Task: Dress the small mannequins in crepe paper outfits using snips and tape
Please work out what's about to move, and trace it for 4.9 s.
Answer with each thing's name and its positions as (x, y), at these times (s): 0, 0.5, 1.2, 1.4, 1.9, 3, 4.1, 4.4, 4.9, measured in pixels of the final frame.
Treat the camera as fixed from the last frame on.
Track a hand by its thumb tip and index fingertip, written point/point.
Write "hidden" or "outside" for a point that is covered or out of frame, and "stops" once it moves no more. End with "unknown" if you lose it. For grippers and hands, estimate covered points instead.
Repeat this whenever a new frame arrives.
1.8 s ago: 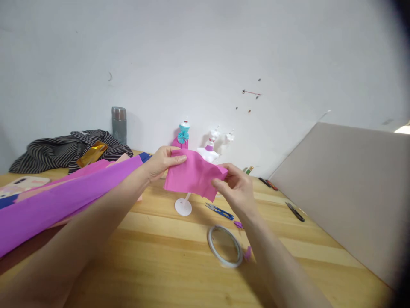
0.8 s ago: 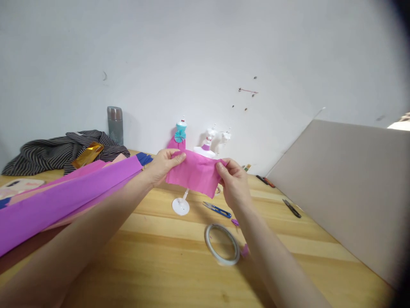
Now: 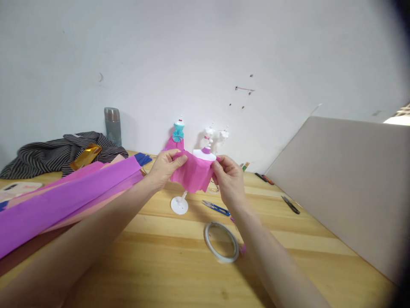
small pink crepe paper piece: (193, 173) (191, 169) (187, 169) (186, 169) (186, 168) (201, 157) (200, 169) (199, 170) (203, 167)
white mini mannequin with purple collar: (197, 170) (197, 170) (189, 170) (188, 170) (189, 170) (206, 166) (199, 172) (198, 172) (202, 171)
left hand: (191, 156)/(187, 160) (189, 155)/(187, 156) (185, 152)/(185, 153) (183, 152)/(184, 153) (185, 153)/(185, 154) (199, 169)/(206, 174) (194, 162)/(195, 155) (192, 161)/(193, 155) (188, 159)/(187, 158)
right hand: (211, 159)/(212, 165) (206, 161)/(204, 165) (199, 169)/(210, 169) (196, 171)/(203, 171) (191, 174)/(192, 163) (202, 164)/(204, 162) (198, 169)/(198, 160) (198, 170)/(198, 162) (204, 165)/(211, 156)

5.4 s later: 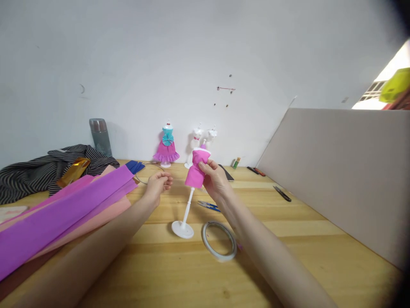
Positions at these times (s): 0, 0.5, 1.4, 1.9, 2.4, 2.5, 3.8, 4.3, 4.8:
small pink crepe paper piece: (197, 169) (188, 178) (183, 180) (179, 177) (181, 187) (184, 187) (178, 221) (181, 204) (185, 196)
white mini mannequin with purple collar: (195, 175) (188, 185) (191, 184) (196, 176) (202, 177) (202, 176) (193, 180) (193, 181) (187, 181)
left hand: (169, 171)/(171, 171) (188, 171)/(192, 167) (181, 175)/(177, 175) (180, 168)/(173, 167) (184, 181)/(171, 182) (182, 184)/(164, 185) (169, 206)/(176, 214) (171, 189)/(172, 195) unknown
right hand: (198, 163)/(202, 162) (188, 172)/(187, 165) (186, 174)/(191, 171) (202, 166)/(198, 163) (206, 169)/(198, 161) (206, 171)/(200, 163) (206, 167)/(192, 154) (206, 170)/(195, 151) (199, 167)/(190, 157)

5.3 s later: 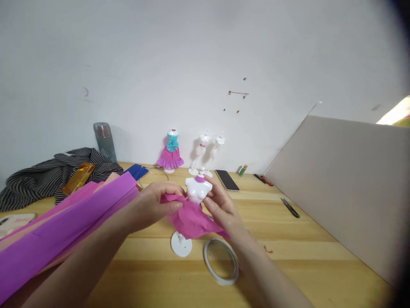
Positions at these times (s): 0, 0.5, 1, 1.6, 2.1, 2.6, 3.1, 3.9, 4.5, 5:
small pink crepe paper piece: (192, 219) (192, 217) (183, 212) (191, 228) (191, 269) (197, 239) (199, 228) (192, 230) (194, 221) (192, 219)
white mini mannequin with purple collar: (193, 204) (189, 203) (191, 203) (198, 212) stops
left hand: (182, 203)/(179, 209) (180, 203)/(173, 208) (174, 198)/(163, 202) (175, 215)/(173, 221) (173, 262)/(182, 274) (174, 217)/(179, 226) (180, 213)/(181, 222) (176, 210)/(171, 218) (184, 213)/(179, 214) (172, 208)/(183, 204)
right hand: (204, 197)/(198, 176) (197, 203)/(189, 188) (204, 196)/(193, 185) (252, 223)/(233, 223) (226, 268)/(223, 277) (228, 225)/(219, 231) (221, 217)/(225, 227) (217, 215)/(215, 218) (218, 217)/(217, 216) (207, 212)/(207, 212)

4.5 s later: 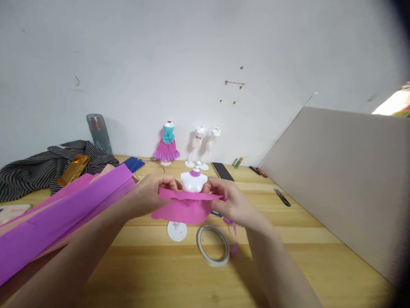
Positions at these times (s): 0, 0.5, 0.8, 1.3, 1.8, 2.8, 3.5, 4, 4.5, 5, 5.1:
small pink crepe paper piece: (186, 207) (185, 205) (186, 213) (186, 211) (177, 224) (174, 221) (153, 233) stops
white mini mannequin with purple collar: (191, 193) (191, 193) (188, 197) (193, 191) (192, 201) (187, 182) (183, 178) stops
long purple crepe paper sheet: (64, 214) (64, 214) (64, 214) (64, 214) (64, 214) (64, 214) (64, 214) (64, 214) outside outside outside
peach crepe paper sheet: hidden hidden hidden hidden hidden hidden hidden hidden (101, 219) (66, 214) (68, 218)
left hand: (177, 200)/(172, 200) (165, 196)/(177, 192) (169, 199)/(177, 197) (170, 197)/(175, 200) (161, 208)/(163, 212) (163, 212)/(164, 210) (143, 224)/(151, 220) (144, 217)/(148, 212) (103, 193)/(100, 184) (115, 200)/(115, 191) (115, 210)/(119, 204)
right hand: (210, 203)/(209, 201) (200, 199)/(199, 199) (192, 205)/(191, 197) (190, 197)/(190, 191) (184, 212)/(187, 207) (190, 187)/(180, 177) (176, 191)/(178, 181) (176, 187)/(179, 178) (178, 201)/(181, 188) (171, 227)/(172, 213) (168, 234)/(166, 223)

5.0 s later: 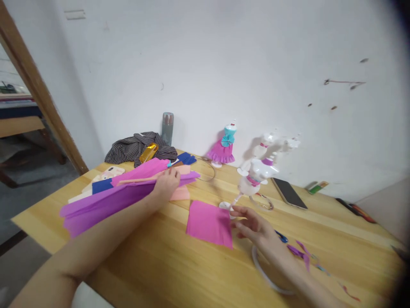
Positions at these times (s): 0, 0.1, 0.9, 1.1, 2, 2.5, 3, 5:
long purple crepe paper sheet: (115, 205) (113, 209) (99, 243) stops
peach crepe paper sheet: (144, 181) (145, 184) (136, 188) (139, 180) (143, 190) (144, 189) hidden (145, 189)
brown crepe paper sheet: hidden (101, 204) (101, 204) (101, 204) (101, 204) (101, 204) hidden (160, 175)
left hand: (177, 182)/(177, 175) (176, 189)/(178, 186) (173, 181)/(170, 177) (172, 169)/(169, 174) (180, 184)/(175, 179) (190, 188)/(180, 174) unknown
right hand: (233, 223)/(232, 211) (228, 228)/(225, 217) (220, 249)/(214, 247) (219, 251)/(209, 248) (214, 252)/(206, 255) stops

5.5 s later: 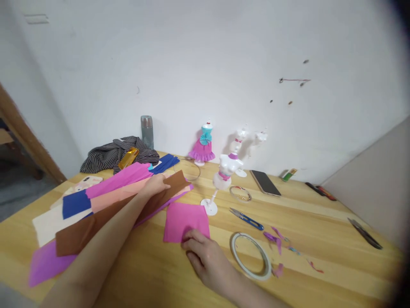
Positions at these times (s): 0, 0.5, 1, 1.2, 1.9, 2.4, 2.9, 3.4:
brown crepe paper sheet: (122, 211) (123, 209) (117, 219) (117, 219) (117, 219) (124, 211) (123, 215) (149, 214)
left hand: (170, 185)/(168, 180) (165, 178)/(163, 175) unknown
right hand: (191, 251)/(181, 254) (191, 252)/(181, 255) (190, 258)/(179, 261) (190, 260)/(178, 262) (189, 262)/(177, 265) (191, 265)/(179, 267) (190, 266)/(180, 268) (203, 257)/(194, 235)

